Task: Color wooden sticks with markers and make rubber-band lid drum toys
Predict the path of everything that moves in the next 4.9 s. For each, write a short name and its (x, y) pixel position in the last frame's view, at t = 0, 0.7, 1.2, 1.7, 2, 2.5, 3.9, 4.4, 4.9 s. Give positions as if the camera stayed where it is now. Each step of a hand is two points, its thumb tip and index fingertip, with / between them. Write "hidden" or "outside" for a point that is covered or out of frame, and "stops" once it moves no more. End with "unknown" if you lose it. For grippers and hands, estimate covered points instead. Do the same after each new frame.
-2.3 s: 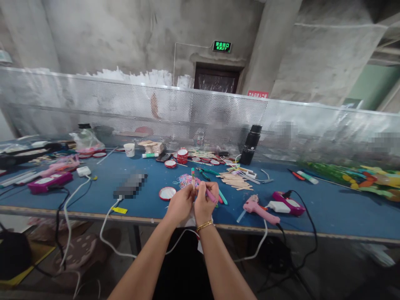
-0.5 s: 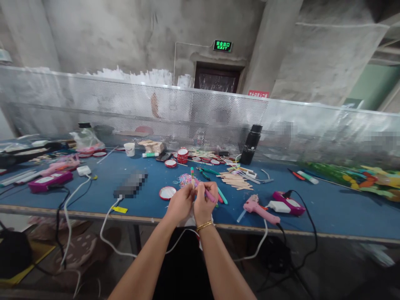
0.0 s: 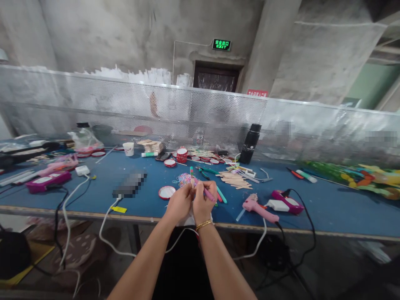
pink-purple marker: (206, 193) (215, 179) (216, 195) (211, 197) (208, 196) (205, 195) hidden (214, 192) (214, 192)
right hand: (201, 182)/(199, 187) (218, 177)/(211, 175) (215, 195)/(213, 197) (211, 196)/(210, 197) (209, 197)/(208, 196) (207, 198)/(208, 197) (205, 188)/(202, 189) (220, 187)/(218, 185) (257, 206)/(254, 200)

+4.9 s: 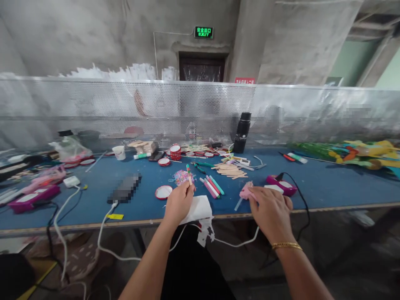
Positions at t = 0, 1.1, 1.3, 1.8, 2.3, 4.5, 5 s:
wooden stick with green and red tip: (189, 176) (185, 175) (181, 171) (173, 173) (182, 205) (176, 172) (176, 172)
pink hot glue gun: (251, 194) (291, 187) (295, 189) (239, 193) (226, 214) (202, 197) hidden
left hand: (191, 186)/(194, 192) (191, 181)/(193, 188) (189, 179)/(192, 185) (186, 179)/(188, 186) (199, 215)/(195, 222) (177, 164)/(176, 166) (176, 164)/(176, 166)
right hand: (252, 194)/(249, 189) (287, 185)/(289, 176) (283, 188)/(283, 184) (232, 188)/(221, 186) (200, 219)/(208, 215) (196, 199)/(187, 201) unknown

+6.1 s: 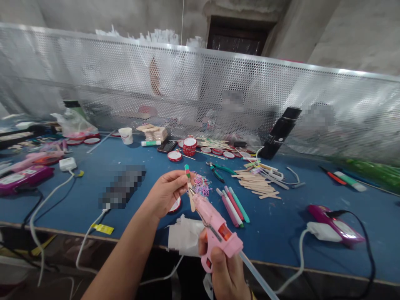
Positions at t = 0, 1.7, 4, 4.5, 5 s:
wooden stick with green and red tip: (190, 188) (188, 186) (185, 181) (185, 179) (186, 185)
pink hot glue gun: (217, 230) (218, 239) (237, 252) (263, 228) (263, 218)
left hand: (192, 177)/(189, 177) (189, 174)/(187, 174) (183, 170)/(182, 168) (183, 167)/(182, 166) (183, 171)/(183, 169)
right hand: (213, 248)/(200, 232) (211, 262)/(208, 236) (235, 275)/(224, 249) (285, 240)/(268, 221) (272, 226)/(269, 217)

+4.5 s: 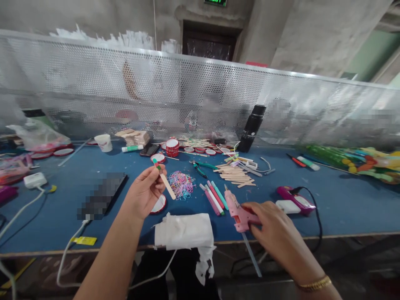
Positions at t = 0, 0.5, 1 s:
wooden stick with green and red tip: (165, 179) (165, 184) (150, 184)
pink hot glue gun: (239, 213) (240, 205) (248, 213)
left hand: (162, 168)/(162, 168) (160, 172)/(162, 171) (144, 172)/(145, 171)
right hand: (257, 220)/(243, 207) (248, 211)/(246, 204) (197, 208)/(197, 205)

